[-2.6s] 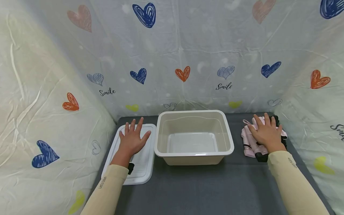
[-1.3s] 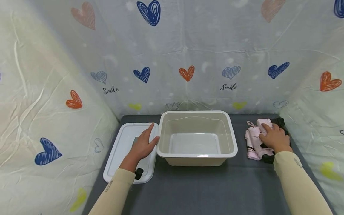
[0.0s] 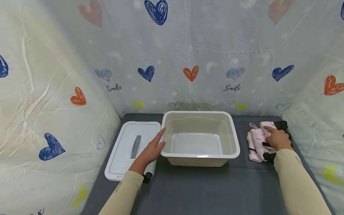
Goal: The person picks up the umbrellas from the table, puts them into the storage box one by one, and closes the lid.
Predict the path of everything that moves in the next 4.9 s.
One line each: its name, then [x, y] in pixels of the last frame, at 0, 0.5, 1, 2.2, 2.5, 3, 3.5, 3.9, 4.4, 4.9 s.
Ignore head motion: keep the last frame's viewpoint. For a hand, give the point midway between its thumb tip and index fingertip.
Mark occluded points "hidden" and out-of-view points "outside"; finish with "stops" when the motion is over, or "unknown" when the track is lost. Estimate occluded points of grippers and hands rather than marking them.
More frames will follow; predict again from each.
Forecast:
pink folded umbrella with black edge: [270, 133] [271, 132] [275, 125] [238, 117] [225, 119] [205, 124] [196, 130] [189, 132] [185, 134] [181, 137]
right hand: [253, 131] [255, 131] [256, 122] [222, 112] [209, 114] [191, 120] [182, 126] [176, 130] [172, 133] [170, 136]

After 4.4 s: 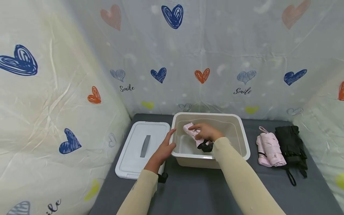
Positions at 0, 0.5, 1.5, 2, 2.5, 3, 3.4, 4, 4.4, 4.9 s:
pink folded umbrella with black edge: [195, 134] [191, 137] [185, 143] [190, 143] stops
right hand: [182, 133] [180, 136] [173, 135] [180, 130] [188, 126] [198, 127] [207, 128] [225, 126] [236, 126] [243, 130]

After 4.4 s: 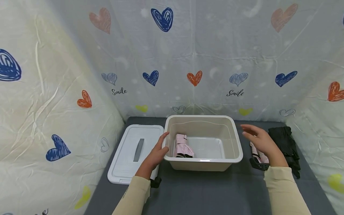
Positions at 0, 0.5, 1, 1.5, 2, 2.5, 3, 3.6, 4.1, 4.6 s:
pink folded umbrella with loop strap: [265, 152] [265, 152] [265, 152] [265, 152] [264, 148] [264, 149] [264, 148] [259, 144] [255, 139] [246, 133]
right hand: [229, 128] [236, 132] [243, 136] [246, 141] [244, 143] [245, 144] [244, 142] [239, 139] [235, 134] [227, 129]

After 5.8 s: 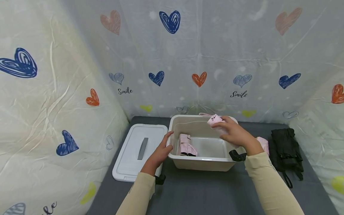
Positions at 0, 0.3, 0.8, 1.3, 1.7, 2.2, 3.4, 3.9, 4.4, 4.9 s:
pink folded umbrella with loop strap: [220, 127] [213, 127] [207, 129] [204, 132] [201, 132] [200, 136] [198, 147] stops
right hand: [205, 131] [199, 132] [194, 134] [190, 136] [189, 136] [188, 139] [187, 138] [189, 135] [191, 132] [194, 131]

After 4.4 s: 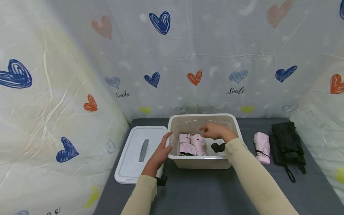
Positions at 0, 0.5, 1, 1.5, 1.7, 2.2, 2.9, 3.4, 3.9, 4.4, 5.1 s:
right hand: [189, 132] [192, 130] [199, 129] [207, 125] [211, 124] [222, 124] [231, 130] [236, 134] [240, 138] [242, 141] [242, 145]

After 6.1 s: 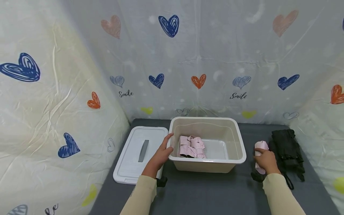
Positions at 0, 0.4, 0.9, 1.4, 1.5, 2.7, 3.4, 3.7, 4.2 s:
pink folded umbrella with black stripe: [261, 157] [258, 157] [258, 150] [257, 141] [256, 139] [236, 130] [222, 127] [215, 129] [210, 131]
right hand: [243, 151] [242, 151] [240, 145] [241, 138] [240, 136] [221, 131] [209, 131] [204, 134] [200, 136]

